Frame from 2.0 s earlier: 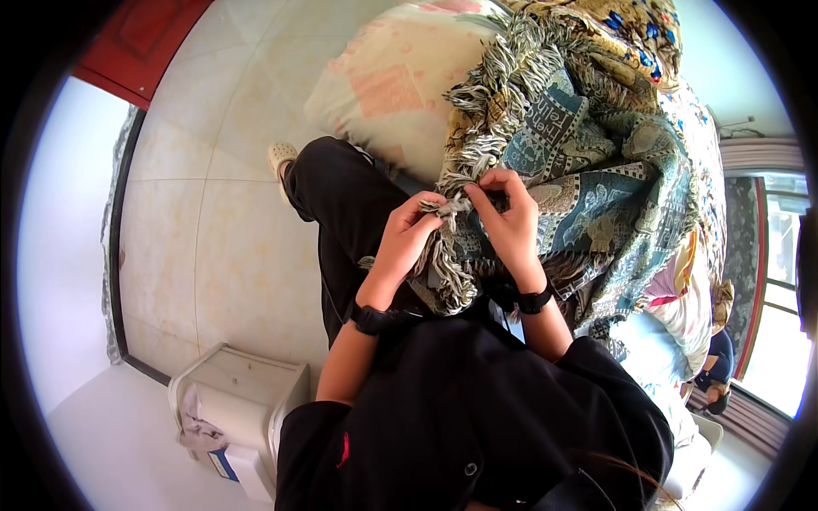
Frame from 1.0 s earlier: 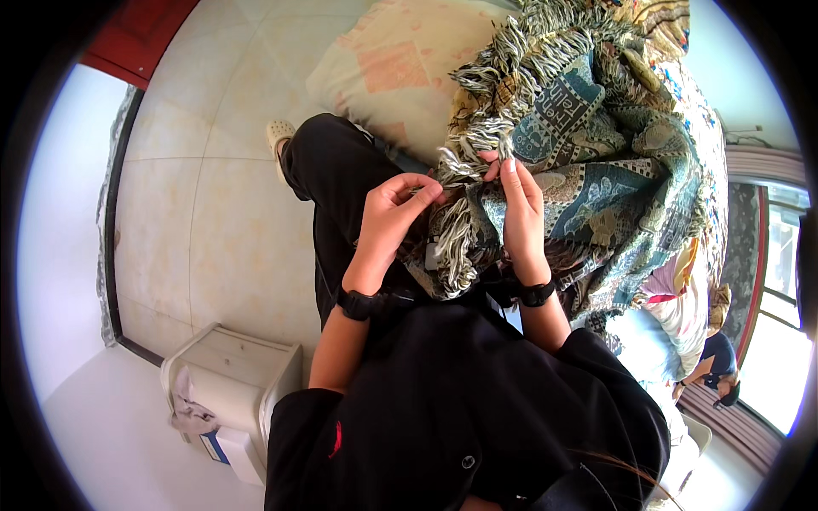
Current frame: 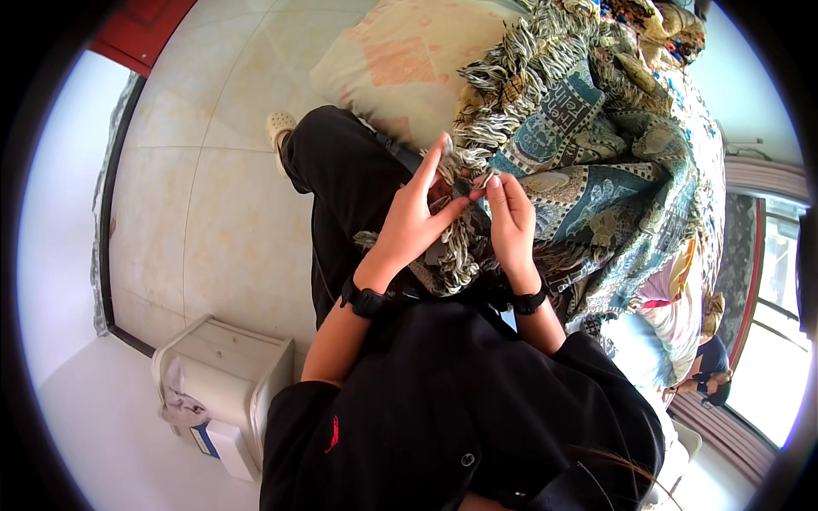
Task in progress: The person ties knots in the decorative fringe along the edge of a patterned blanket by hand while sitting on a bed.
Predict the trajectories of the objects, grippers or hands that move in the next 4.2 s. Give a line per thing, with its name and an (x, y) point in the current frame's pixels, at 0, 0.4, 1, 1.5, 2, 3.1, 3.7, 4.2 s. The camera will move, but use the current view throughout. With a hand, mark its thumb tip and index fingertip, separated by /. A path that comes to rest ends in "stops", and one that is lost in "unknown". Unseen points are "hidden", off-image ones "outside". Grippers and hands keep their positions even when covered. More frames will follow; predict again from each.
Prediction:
left hand: (468, 197)/(451, 142) (441, 173)/(426, 142) (422, 168)/(409, 143) (433, 172)/(425, 161) (452, 179)/(448, 179) (421, 172)/(437, 170) (415, 180)/(429, 173) (425, 189)/(441, 165)
right hand: (490, 177)/(477, 177) (495, 177)/(495, 153) (453, 181)/(454, 166) (467, 173)/(466, 171) (467, 177)/(463, 177) (451, 182)/(451, 182) stops

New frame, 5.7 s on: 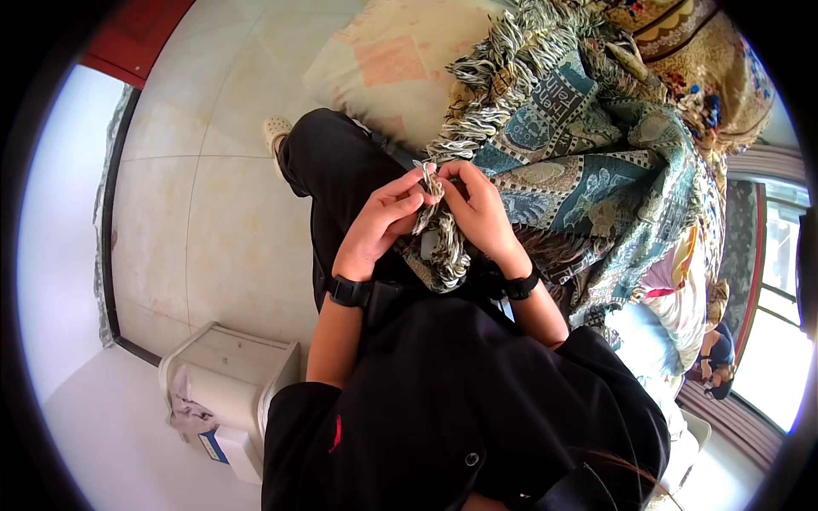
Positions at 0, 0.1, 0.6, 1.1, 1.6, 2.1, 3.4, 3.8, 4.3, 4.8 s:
teal patterned blanket with fringe: (552, 167) (552, 168) (550, 167) (551, 167) (550, 164) (573, 164) (559, 166) stops
left hand: (415, 189)/(429, 165) (421, 191)/(433, 165) (417, 182)/(432, 171) (437, 195)/(442, 178) (435, 179)/(437, 169) (398, 186)/(418, 176) (413, 162)/(421, 167) (405, 155)/(412, 143) (418, 172)/(417, 159) (429, 177)/(420, 167)
right hand: (440, 181)/(444, 174) (441, 182)/(445, 174) (436, 184)/(443, 180) (440, 181)/(447, 190) (441, 176)/(443, 184) (478, 165)/(480, 168) (438, 179)/(440, 139) (447, 167)/(442, 148) (447, 170)/(441, 157) (442, 171)/(438, 160)

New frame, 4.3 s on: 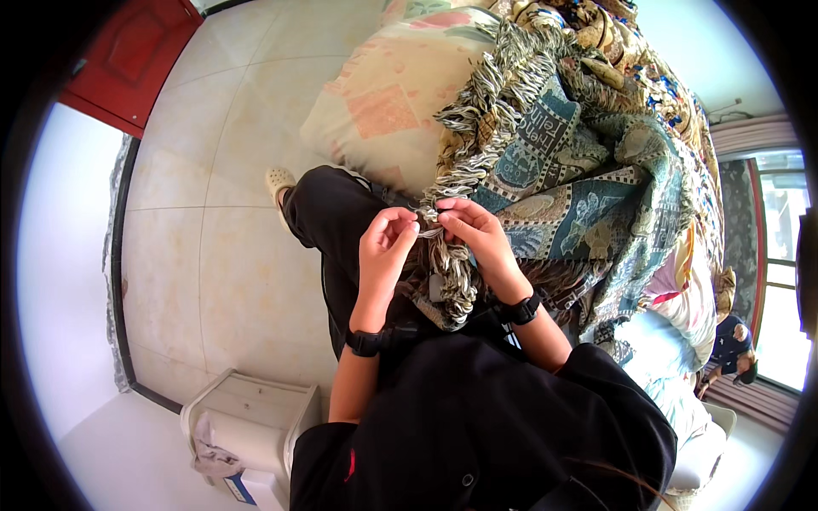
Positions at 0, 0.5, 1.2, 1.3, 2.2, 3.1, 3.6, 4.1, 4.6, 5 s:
left hand: (418, 222)/(416, 209) (429, 225)/(420, 216) (427, 228)/(432, 226) (423, 230)/(430, 227) (417, 230)/(418, 227) (424, 227)/(427, 221) (431, 226)/(435, 223) (415, 215)/(423, 222) (402, 208)/(413, 209) (421, 218)/(403, 187)
right hand: (445, 217)/(438, 203) (441, 218)/(435, 207) (440, 220)/(440, 215) (442, 217)/(445, 214) (449, 212)/(459, 213) (434, 218)/(434, 213) (436, 218)/(438, 205) (432, 214)/(429, 203) (428, 214)/(425, 205) (436, 208)/(435, 202)

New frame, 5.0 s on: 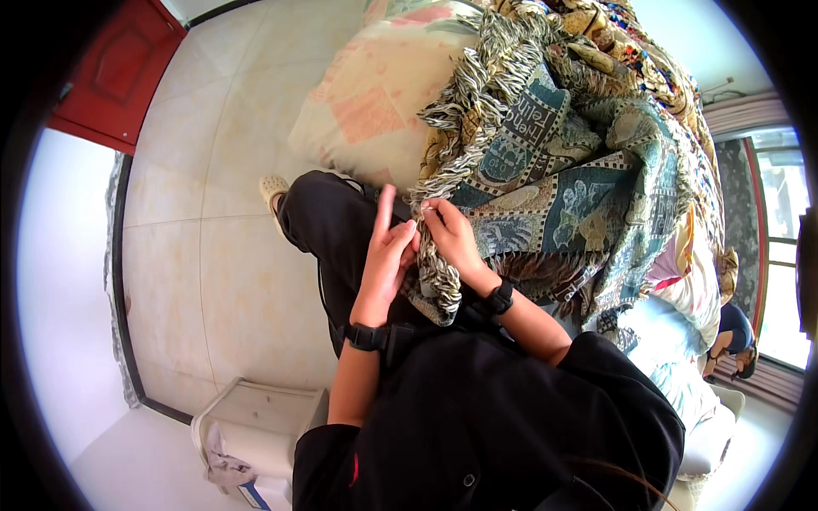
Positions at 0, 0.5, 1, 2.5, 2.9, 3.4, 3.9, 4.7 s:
left hand: (411, 221)/(393, 190) (400, 227)/(406, 208) (417, 217)/(419, 209) (423, 225)/(418, 211) (425, 226)/(427, 220) (408, 220)/(413, 216) (397, 223)/(404, 215) (397, 231)/(402, 218)
right hand: (427, 208)/(425, 203) (445, 190)/(437, 192) (426, 211)/(422, 209) (435, 204)/(424, 200) (438, 206)/(425, 200) (446, 220)/(435, 209) (436, 233)/(441, 204) (456, 250)/(429, 247)

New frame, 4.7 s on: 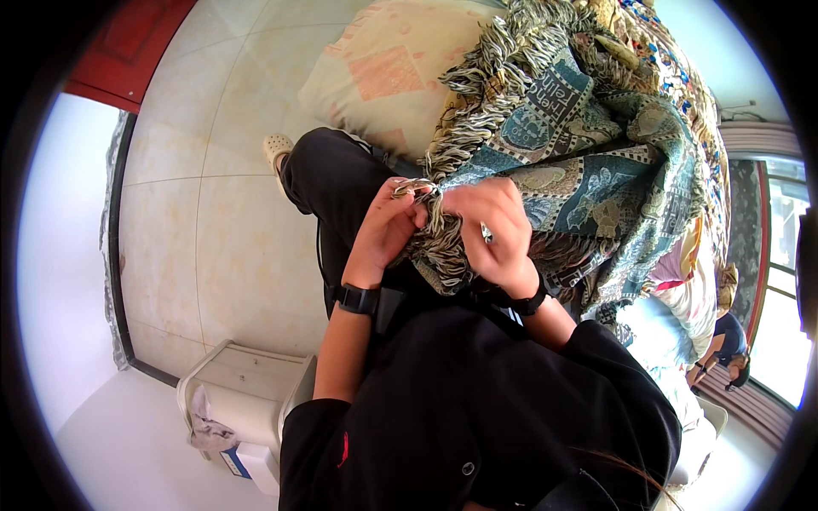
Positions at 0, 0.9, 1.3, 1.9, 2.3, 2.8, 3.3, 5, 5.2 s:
left hand: (407, 192)/(414, 180) (437, 200)/(432, 184) (438, 200)/(430, 195) (462, 211)/(460, 209) (411, 192)/(417, 220) (447, 207)/(450, 183) (426, 195)/(434, 186) (437, 187)/(434, 175) (428, 178)/(430, 181)
right hand: (470, 216)/(444, 208) (456, 171)/(447, 171) (468, 163)/(460, 164) (478, 164)/(470, 169) (483, 163)/(478, 163) (455, 193)/(443, 190) (473, 182)/(466, 160) (442, 187)/(442, 181) (439, 187)/(441, 182)

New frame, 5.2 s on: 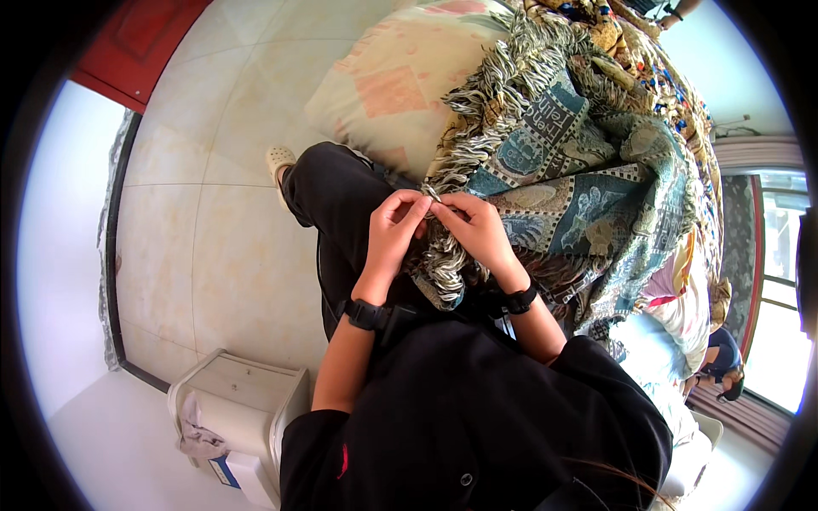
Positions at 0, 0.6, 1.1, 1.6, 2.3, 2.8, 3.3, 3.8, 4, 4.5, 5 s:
left hand: (426, 196)/(428, 199) (396, 188)/(407, 193) (407, 189)/(415, 182) (426, 199)/(424, 201) (420, 206)/(424, 213) (389, 208)/(391, 221) (413, 213)/(413, 186) (418, 219)/(422, 209) (413, 191)/(422, 179) (450, 200)/(457, 187) (440, 194)/(441, 195)
right hand: (436, 205)/(439, 200) (431, 208)/(435, 202) (431, 210)/(431, 198) (431, 210)/(436, 195) (433, 210)/(432, 206) (433, 202)/(434, 200) (446, 203)/(444, 179) (479, 176)/(486, 166) (470, 182)/(478, 169) (474, 188)/(480, 184) (455, 193)/(460, 182)

